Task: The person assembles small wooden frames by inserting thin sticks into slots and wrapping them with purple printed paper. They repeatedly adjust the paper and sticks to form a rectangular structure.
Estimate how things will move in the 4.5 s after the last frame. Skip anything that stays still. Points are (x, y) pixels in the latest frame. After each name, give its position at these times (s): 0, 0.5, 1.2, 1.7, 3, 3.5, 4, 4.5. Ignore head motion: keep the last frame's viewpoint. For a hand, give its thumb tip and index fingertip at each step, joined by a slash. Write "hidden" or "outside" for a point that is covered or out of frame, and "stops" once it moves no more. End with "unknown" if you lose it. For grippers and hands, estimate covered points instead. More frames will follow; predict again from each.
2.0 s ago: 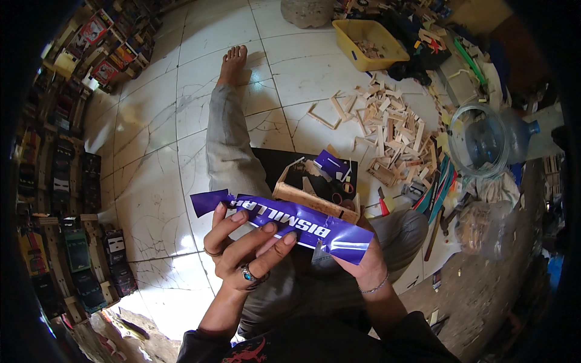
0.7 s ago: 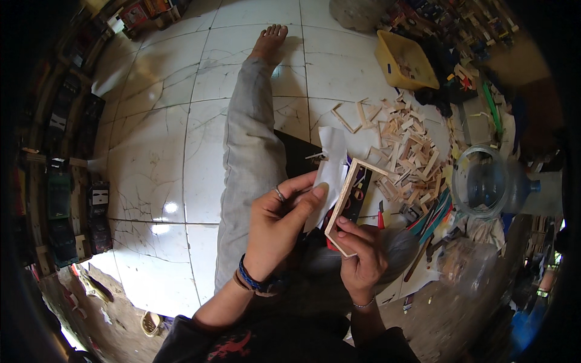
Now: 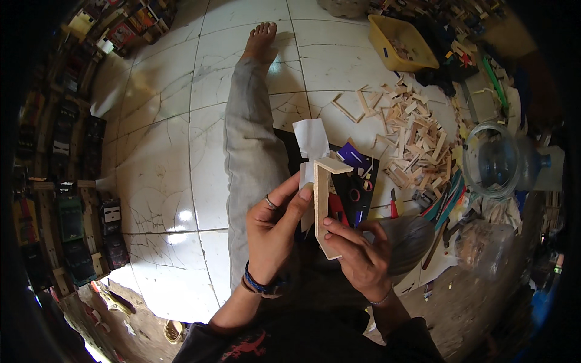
purple printed paper strip with white back: (308, 174) (304, 174) (298, 176) (302, 174) (303, 182) (321, 200) (326, 208) (325, 207)
U-shaped wooden frame: (320, 202) (316, 201) (311, 197) (313, 189) (305, 191) (315, 203) (321, 212) (320, 209)
left hand: (305, 193)/(304, 171) (301, 195)/(300, 172) (295, 189)/(297, 169) (301, 187)/(301, 166) (299, 190)/(288, 156) (313, 199)/(294, 155) (320, 208)/(304, 158) (318, 205)/(306, 160)
right hand: (333, 244)/(330, 236) (329, 243)/(326, 236) (329, 245)/(322, 235) (332, 240)/(323, 226) (331, 219)/(321, 195) (338, 226)/(328, 213) (333, 236)/(330, 224) (328, 239)/(331, 220)

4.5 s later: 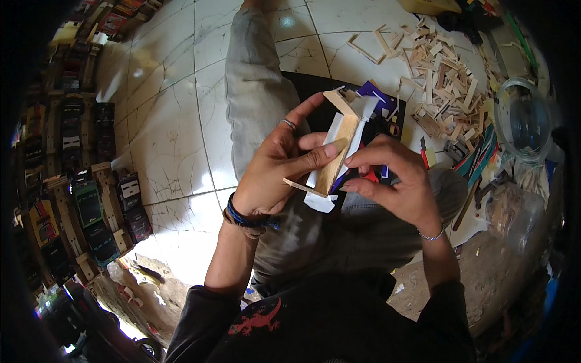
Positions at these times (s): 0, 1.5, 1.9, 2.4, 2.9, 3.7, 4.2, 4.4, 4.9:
purple printed paper strip with white back: (343, 152) (333, 136) (335, 140) (339, 142) (340, 134) (342, 131) (340, 132) (338, 132) (357, 175)
U-shaped wooden frame: (337, 154) (334, 144) (337, 143) (340, 133) (339, 137) (341, 156) (338, 157) (335, 156) (348, 158)
left hand: (334, 149)/(318, 100) (338, 141)/(307, 96) (337, 137)/(312, 98) (334, 139)/(319, 109) (337, 145)/(312, 104) (342, 144)/(331, 121) (339, 141)/(328, 118) (333, 136)/(326, 116) (342, 200)/(360, 191)
right hand: (348, 190)/(350, 167) (340, 170)/(339, 156) (343, 170)/(338, 166) (352, 160)/(341, 158) (345, 166)/(340, 165) (345, 176)/(348, 171) (343, 174)/(345, 169) (341, 175)/(343, 171) (376, 158)/(375, 140)

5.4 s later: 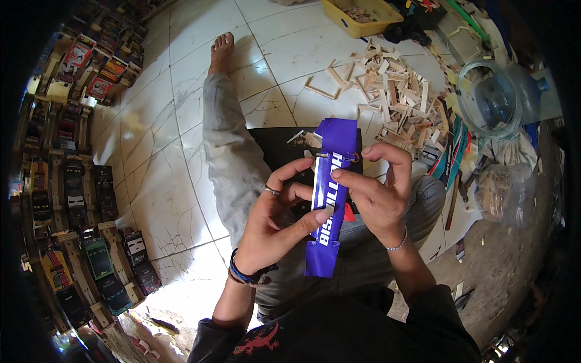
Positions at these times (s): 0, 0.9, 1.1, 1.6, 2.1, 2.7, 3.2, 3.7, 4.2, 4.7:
purple printed paper strip with white back: (330, 198) (340, 177) (342, 176) (346, 180) (346, 178) (344, 174) (343, 175) (339, 180) (331, 181) (328, 176)
U-shaped wooden frame: (318, 192) (332, 168) (335, 167) (339, 172) (337, 171) (338, 165) hidden hidden hidden hidden
left hand: (322, 216)/(307, 161) (306, 205)/(287, 159) (331, 217)/(291, 173) (334, 215)/(309, 175) (334, 217)/(309, 175) (334, 204)/(330, 194) (330, 200)/(326, 179) (334, 207)/(325, 184) (327, 196)/(325, 182) (323, 190)/(319, 180)
right hand: (343, 180)/(339, 171) (363, 145)/(357, 148) (367, 146)/(362, 148) (370, 150)/(364, 150) (350, 175)/(344, 164) (340, 181)/(336, 171) (338, 187)/(337, 174) (344, 190)/(339, 181) (341, 184)/(345, 172) (336, 181)/(339, 171)

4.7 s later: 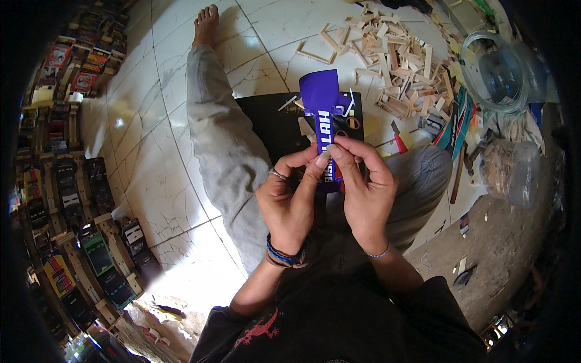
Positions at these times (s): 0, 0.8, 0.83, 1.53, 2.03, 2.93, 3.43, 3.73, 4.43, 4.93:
purple printed paper strip with white back: (326, 145) (325, 147) (325, 147) (330, 141) (335, 147) (339, 162) (333, 152) stops
U-shaped wooden frame: hidden hidden hidden hidden hidden (333, 158) (325, 146) stops
left hand: (320, 161)/(315, 150) (315, 157)/(315, 145) (315, 157)/(316, 145) (325, 167)/(319, 143) (323, 168)/(322, 148) (333, 187)/(333, 159) (328, 171)/(321, 146) (331, 170)/(321, 143) (332, 175)/(326, 155) (325, 169)/(320, 154)
right hand: (334, 151)/(337, 139) (335, 144)/(332, 134) (335, 144)/(333, 134) (340, 142)/(339, 133) (348, 141)/(341, 133) (351, 156)/(354, 150) (350, 146)/(356, 136) (349, 146)/(359, 135) (360, 136)/(363, 125) (362, 142)/(365, 129)

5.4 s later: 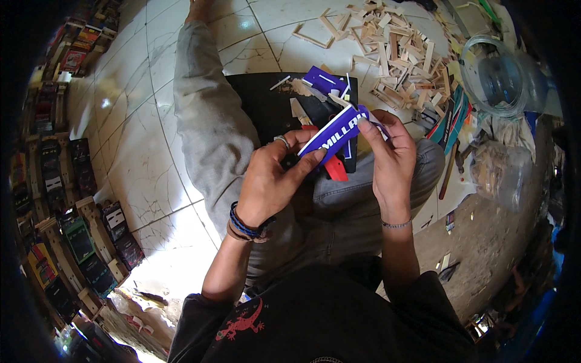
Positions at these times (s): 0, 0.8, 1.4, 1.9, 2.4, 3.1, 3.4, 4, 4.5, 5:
U-shaped wooden frame: (324, 129) (322, 131) (323, 130) (322, 131) (323, 130) (319, 128) (316, 126) (313, 122) (311, 129) (311, 128)
left hand: (322, 157)/(319, 139) (320, 157)/(318, 139) (322, 160)/(318, 143) (322, 159)/(318, 144) (320, 157)/(318, 139) (321, 158)/(320, 138) (317, 158)/(314, 137) (313, 139)/(311, 127) (307, 122)/(319, 115) (304, 122)/(318, 114)
right hand: (363, 124)/(366, 112) (360, 118)/(359, 104) (359, 117)/(359, 106) (359, 117)/(359, 107) (358, 115)/(359, 106) (354, 108)/(360, 95) (352, 104)/(363, 94) (338, 120)/(333, 112) (336, 122)/(327, 116) (336, 116)/(325, 117)

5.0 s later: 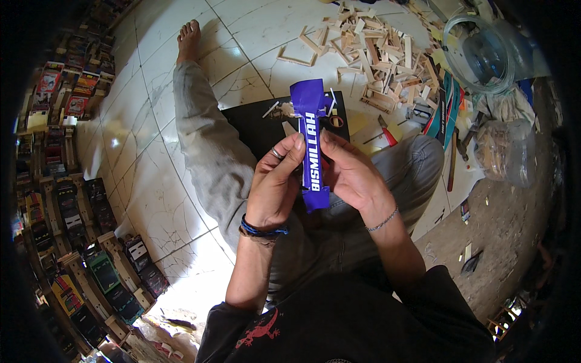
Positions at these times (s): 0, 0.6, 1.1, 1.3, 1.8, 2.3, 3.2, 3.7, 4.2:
purple printed paper strip with white back: (312, 151) (309, 148) (310, 147) (312, 145) (311, 143) (294, 137) (288, 132) (300, 144) (302, 142)
U-shaped wooden frame: (302, 148) hidden hidden hidden hidden hidden (291, 130) hidden hidden
left hand: (294, 143)/(307, 134) (297, 142)/(297, 136) (302, 147)/(300, 143) (312, 154)/(304, 139) (308, 153)/(304, 137) (293, 139)/(287, 129) (290, 145)/(282, 131) (297, 153)/(298, 138) (300, 149)/(301, 137)
right hand: (323, 133)/(313, 135) (323, 136)/(312, 134) (322, 139)/(316, 133) (323, 137)/(317, 131) (323, 137)/(321, 129) (315, 160)/(323, 144) (310, 151)/(316, 139) (316, 163)/(316, 157) (321, 144)/(317, 127)

